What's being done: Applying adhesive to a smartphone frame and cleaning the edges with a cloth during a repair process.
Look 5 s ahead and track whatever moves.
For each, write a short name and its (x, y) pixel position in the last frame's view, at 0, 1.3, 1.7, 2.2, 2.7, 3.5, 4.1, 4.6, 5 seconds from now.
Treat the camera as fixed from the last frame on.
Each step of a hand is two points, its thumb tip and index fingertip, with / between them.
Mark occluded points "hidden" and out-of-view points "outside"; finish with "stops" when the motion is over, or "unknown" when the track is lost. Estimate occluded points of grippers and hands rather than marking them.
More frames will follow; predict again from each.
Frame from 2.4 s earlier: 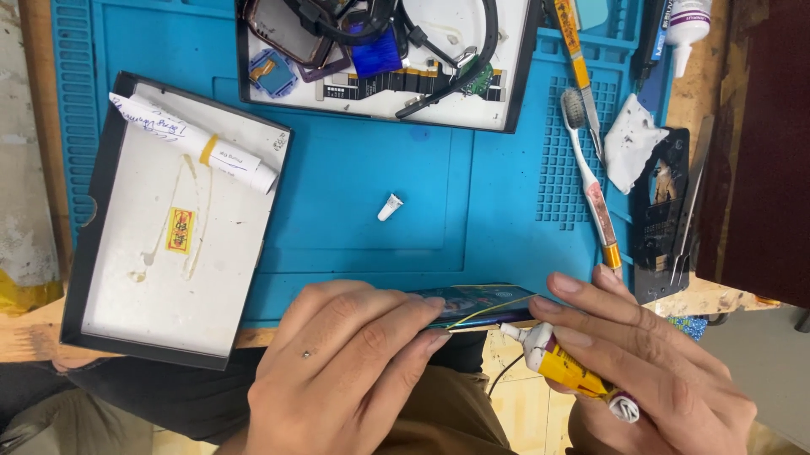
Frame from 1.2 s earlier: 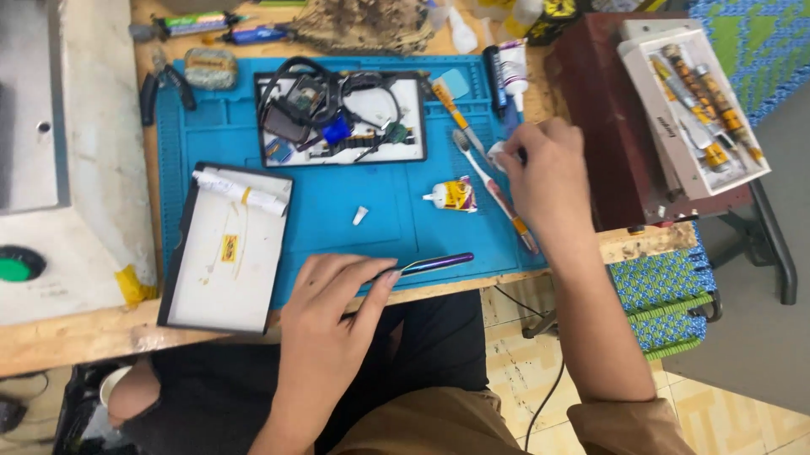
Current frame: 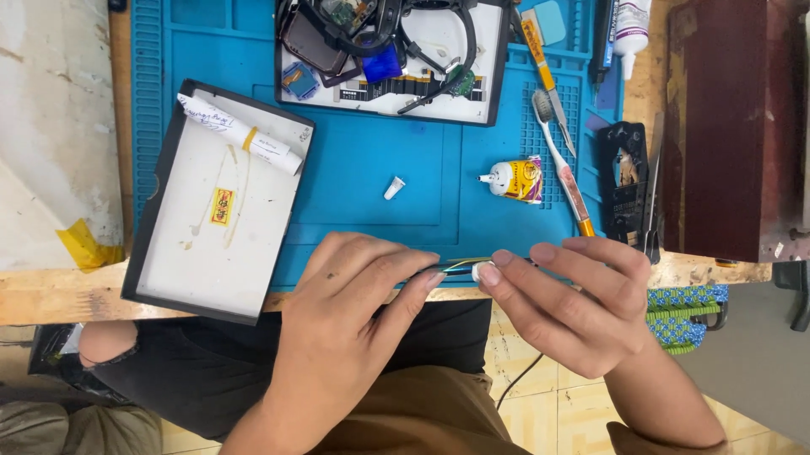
teal-purple smartphone with rubber band: (453, 268) (459, 266) (448, 265) (439, 263) (447, 267) (454, 272) (441, 273) (431, 274) (432, 274)
yellow and white glue tube: (515, 179) (515, 179) (515, 179) (515, 179) (515, 179) (516, 179) (616, 300) (524, 331) (526, 329)
small white cloth: (482, 272) (545, 281) (523, 282) (464, 288) (471, 285) (584, 145) stops
left hand: (436, 276)/(431, 263) (447, 288)/(449, 268) (450, 291)/(447, 269) (439, 287)/(438, 270) (436, 291)/(435, 269) (441, 290)/(437, 270) (431, 282)/(423, 276) stops
right hand: (492, 271)/(484, 275) (562, 285)/(555, 272) (525, 284)/(535, 273) (469, 287)/(479, 279) (478, 279)/(486, 273) (520, 194)/(530, 142) (580, 306)/(618, 276) (517, 347)/(514, 305) (525, 349)/(511, 300)

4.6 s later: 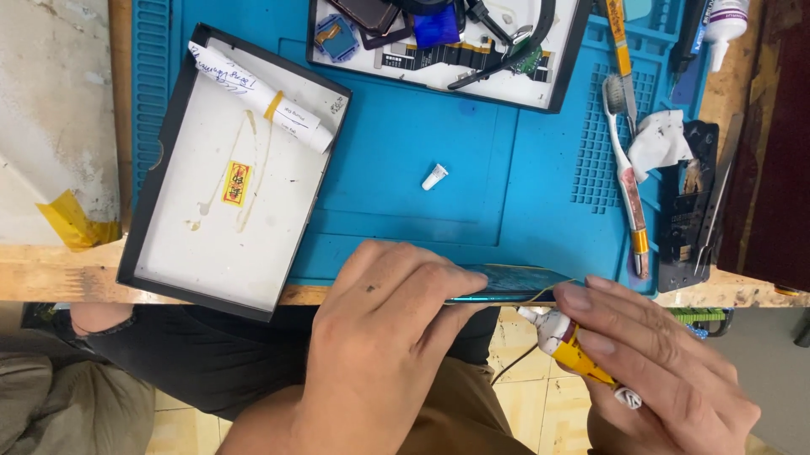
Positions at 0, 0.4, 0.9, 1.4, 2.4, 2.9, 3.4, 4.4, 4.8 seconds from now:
teal-purple smartphone with rubber band: (487, 284) (488, 285) (490, 285) (487, 285) (486, 288) (485, 287) (490, 289) (512, 292) (497, 293)
yellow and white glue tube: (577, 351) (578, 349) (576, 348) (557, 349) (534, 350) (539, 350) (557, 347) (589, 136) (589, 136)
small white cloth: (658, 142) (658, 142) (658, 142) (658, 142) (658, 142) (658, 142) (658, 142) (682, 138) (727, 168)
left hand: (487, 299)/(474, 288) (485, 298)/(475, 288) (487, 299)/(475, 288) (482, 300)/(475, 288) (478, 301)/(473, 291) (482, 300)/(473, 291) (479, 299)/(474, 290) (497, 307)/(495, 285) (486, 308)/(480, 283)
right hand: (575, 373)/(578, 327) (583, 376)/(573, 320) (580, 375)/(578, 318) (557, 380)/(550, 317) (531, 385)/(528, 319) (549, 377)/(538, 319) (574, 373)/(562, 319) (661, 164)/(669, 168) (723, 167)/(796, 131)

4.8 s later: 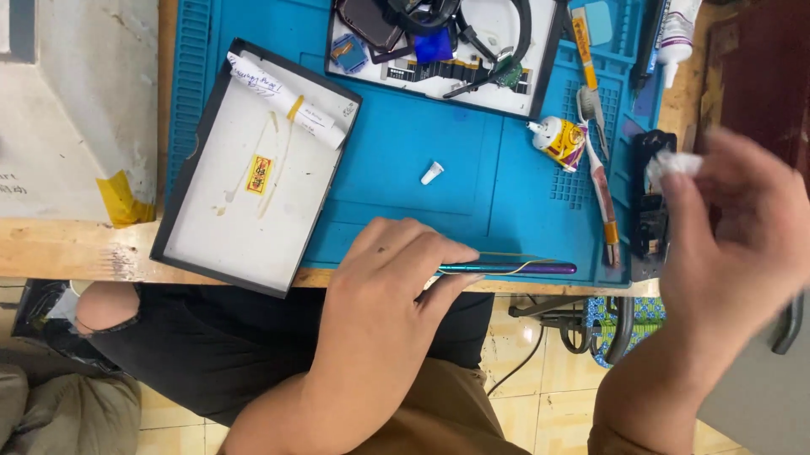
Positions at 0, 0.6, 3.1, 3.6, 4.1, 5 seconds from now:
teal-purple smartphone with rubber band: (483, 267) (477, 264) (509, 271) (504, 262) (491, 262) (480, 249)
small white cloth: (673, 167) (498, 265) hidden hidden (638, 295) (488, 247)
left hand: (475, 281)/(469, 258) (477, 278)/(466, 261) (502, 279)/(497, 263) (489, 277)/(487, 253) (485, 277)/(476, 254) (482, 259)/(479, 248)
right hand: (668, 165)/(718, 133) (508, 279)/(507, 268) unknown

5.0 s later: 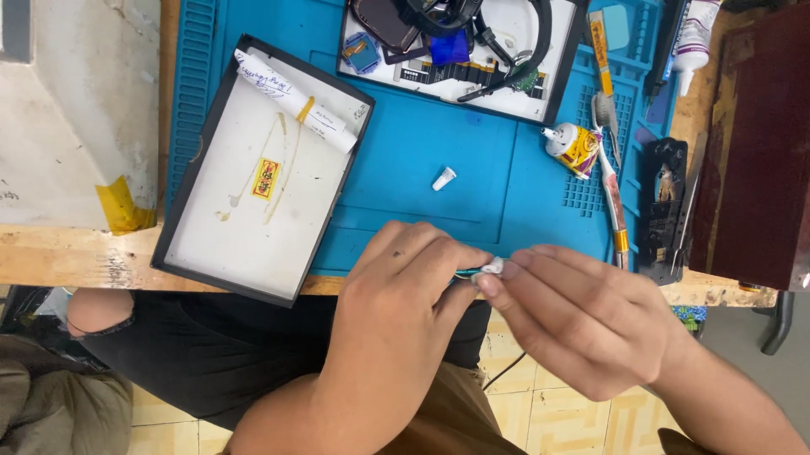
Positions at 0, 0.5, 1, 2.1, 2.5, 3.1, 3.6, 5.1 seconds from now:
teal-purple smartphone with rubber band: (483, 268) (502, 273) (506, 271) (499, 257) (493, 256) (470, 251) (463, 251) (464, 258)
yellow and white glue tube: (573, 148) (573, 148) (573, 148) (573, 129) (626, 154) (539, 346) (541, 334) (543, 334)
small white cloth: (492, 267) (526, 270) (687, 143) (654, 143) (643, 143) stops
left hand: (485, 277)/(483, 267) (498, 280)/(489, 264) (492, 295)/(492, 241) (459, 284)/(467, 256) (455, 286)/(464, 258) (439, 281)/(445, 252) (428, 281)/(441, 254) (426, 290)/(438, 259)
right hand: (495, 291)/(493, 287) (529, 285)/(535, 285) (722, 140)/(710, 128) (569, 147)/(598, 99) (581, 168)/(645, 123) (540, 382)/(550, 327) (532, 373)/(546, 313) (539, 371)/(540, 305)

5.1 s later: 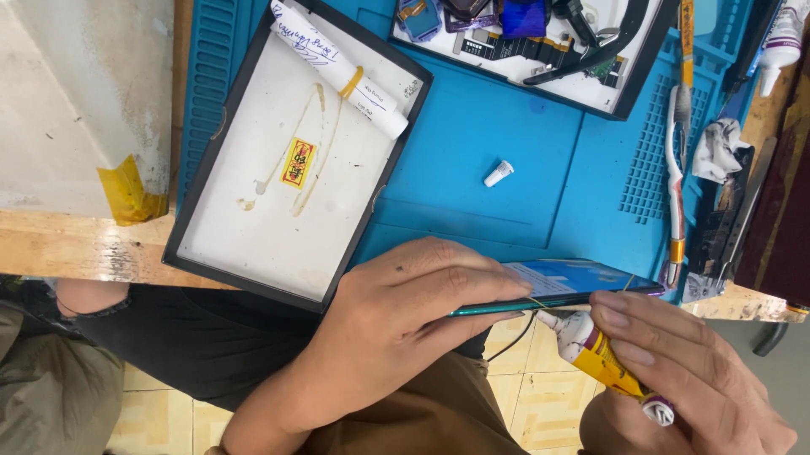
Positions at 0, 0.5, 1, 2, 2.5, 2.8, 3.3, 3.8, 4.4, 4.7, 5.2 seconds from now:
teal-purple smartphone with rubber band: (552, 286) (550, 290) (550, 298) (540, 301) (541, 301) (543, 301) (550, 306) (573, 320) (591, 315) (576, 315) (545, 317)
yellow and white glue tube: (602, 359) (595, 358) (584, 357) (555, 361) (546, 362) (550, 360) outside (626, 174) stops
small white cloth: (719, 150) (719, 150) (719, 150) (719, 150) (719, 150) (719, 150) (719, 150) (719, 150) (636, 314) (546, 305) hidden
left hand: (499, 316)/(522, 285) (499, 319)/(523, 287) (501, 326)/(523, 293) (488, 324)/(516, 299) (486, 321)/(514, 297) (493, 327)/(516, 296) (509, 326)/(523, 297) (526, 341)/(544, 308) (537, 331)/(552, 303) (526, 329)/(546, 300) (527, 328)/(544, 306)
right hand: (599, 401)/(607, 330) (591, 388)/(602, 335) (584, 402)/(593, 334) (558, 415)/(560, 340) (547, 422)/(546, 341) (549, 421)/(553, 342) outside outside (718, 382)/(730, 382) (597, 356)/(581, 332) (546, 321)/(546, 316)

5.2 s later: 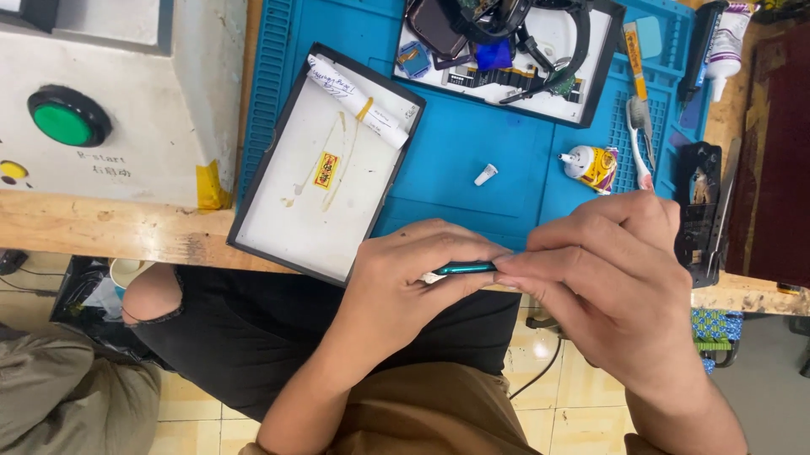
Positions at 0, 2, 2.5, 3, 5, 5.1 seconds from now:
teal-purple smartphone with rubber band: (506, 265) (533, 257) (530, 259) (522, 245) (524, 240) (530, 242)
small white cloth: hidden hidden hidden (649, 339) (809, 295) (755, 291)
left hand: (494, 276)/(504, 256) (507, 275)/(511, 250) (500, 275)/(505, 245) (490, 264)/(497, 238) (488, 261)/(497, 236) (497, 259)/(503, 238)

